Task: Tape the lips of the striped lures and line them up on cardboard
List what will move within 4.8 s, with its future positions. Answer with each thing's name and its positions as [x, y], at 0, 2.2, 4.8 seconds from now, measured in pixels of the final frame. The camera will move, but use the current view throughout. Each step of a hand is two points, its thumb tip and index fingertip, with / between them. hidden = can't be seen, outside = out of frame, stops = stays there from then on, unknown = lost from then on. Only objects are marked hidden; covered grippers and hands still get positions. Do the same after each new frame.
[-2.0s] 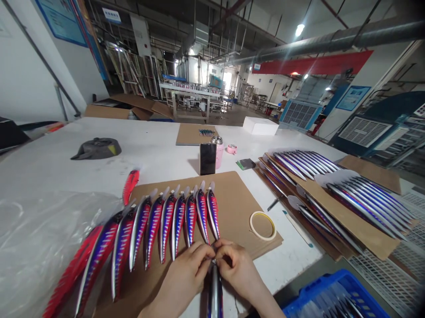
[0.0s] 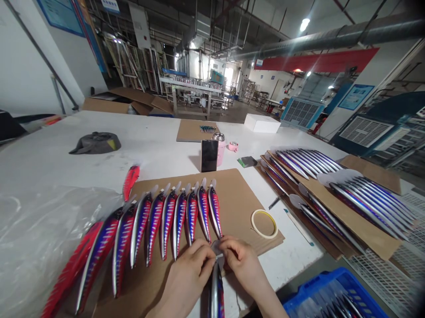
purple and red striped lure: [216, 288] [224, 209] [224, 209]
purple and red striped lure: [364, 214] [364, 214] [353, 196]
right hand: [228, 252]/[218, 256] [247, 216]/[244, 206] [364, 207]/[363, 197]

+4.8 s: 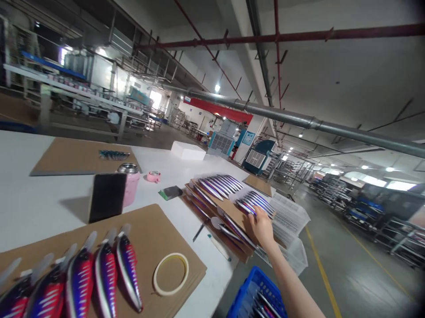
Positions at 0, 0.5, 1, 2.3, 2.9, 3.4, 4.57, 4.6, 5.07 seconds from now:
purple and red striped lure: [247, 208] [233, 228] outside outside outside outside outside outside outside
right hand: [252, 215]/[251, 208] [241, 239]/[238, 230] outside outside outside outside outside outside outside

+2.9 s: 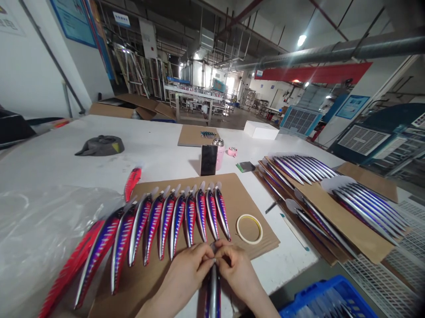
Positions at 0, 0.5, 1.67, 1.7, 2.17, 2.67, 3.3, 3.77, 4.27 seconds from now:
roll of masking tape: [250, 229] [250, 229] [250, 229] [250, 229] [250, 229] [250, 229] [250, 229] [255, 246] [232, 264]
purple and red striped lure: [213, 290] [213, 290] [213, 289] [213, 289] [212, 290] [225, 282] [227, 214] stops
left hand: [207, 260]/[210, 264] [203, 261]/[211, 262] [207, 259]/[210, 266] [207, 259]/[210, 266] [206, 259]/[209, 268] [204, 261]/[212, 256] [200, 267]/[212, 268] [207, 269]/[218, 259] [210, 270]/[211, 282]
right hand: [222, 261]/[215, 267] [223, 261]/[216, 267] [221, 259]/[219, 270] [222, 257]/[219, 269] [222, 262]/[214, 262] [231, 275]/[221, 268] [236, 210]/[235, 200] [254, 265]/[248, 263] [233, 280]/[226, 268]

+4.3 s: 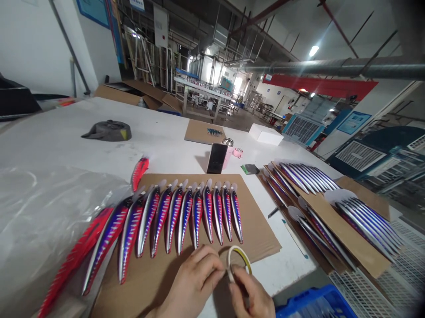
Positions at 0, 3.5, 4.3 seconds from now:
roll of masking tape: [239, 265] [261, 229] [261, 229]
purple and red striped lure: [363, 231] [209, 268] [207, 292]
left hand: [219, 269]/[220, 280] [207, 259]/[203, 222] [199, 267]/[219, 238]
right hand: [238, 280]/[232, 268] [219, 290]/[213, 262] [216, 285]/[219, 261]

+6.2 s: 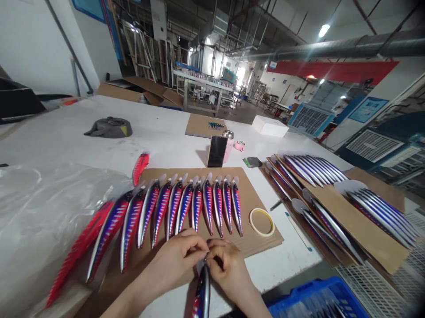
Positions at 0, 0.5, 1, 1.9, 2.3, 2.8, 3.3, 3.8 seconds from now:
left hand: [201, 253]/[206, 258] [200, 267]/[212, 264] [199, 257]/[199, 264] [193, 258]/[199, 263] [196, 252]/[199, 258] [196, 258]/[202, 264] [194, 257]/[197, 264] [194, 255]/[196, 263]
right hand: [213, 261]/[206, 267] [214, 259]/[207, 264] [213, 260]/[207, 266] [212, 261]/[205, 266] [212, 260]/[205, 267] [211, 259]/[205, 266] [208, 258]/[201, 258] [213, 253]/[205, 256]

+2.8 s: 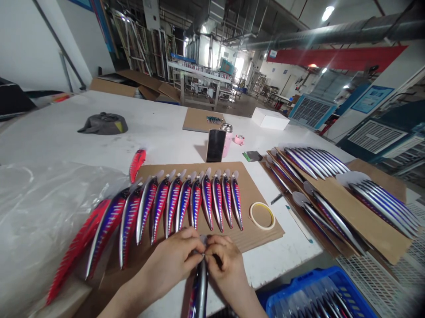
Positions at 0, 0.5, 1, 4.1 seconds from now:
roll of masking tape: [262, 216] [262, 216] [262, 216] [232, 257]
purple and red striped lure: [199, 286] [197, 288] [196, 288] [245, 203]
left hand: [197, 253]/[202, 259] [194, 252]/[197, 259] [194, 250]/[196, 258] [216, 260]/[218, 269]
right hand: [211, 254]/[205, 260] [208, 252]/[201, 253] [213, 248]/[205, 251] [232, 272]/[231, 260]

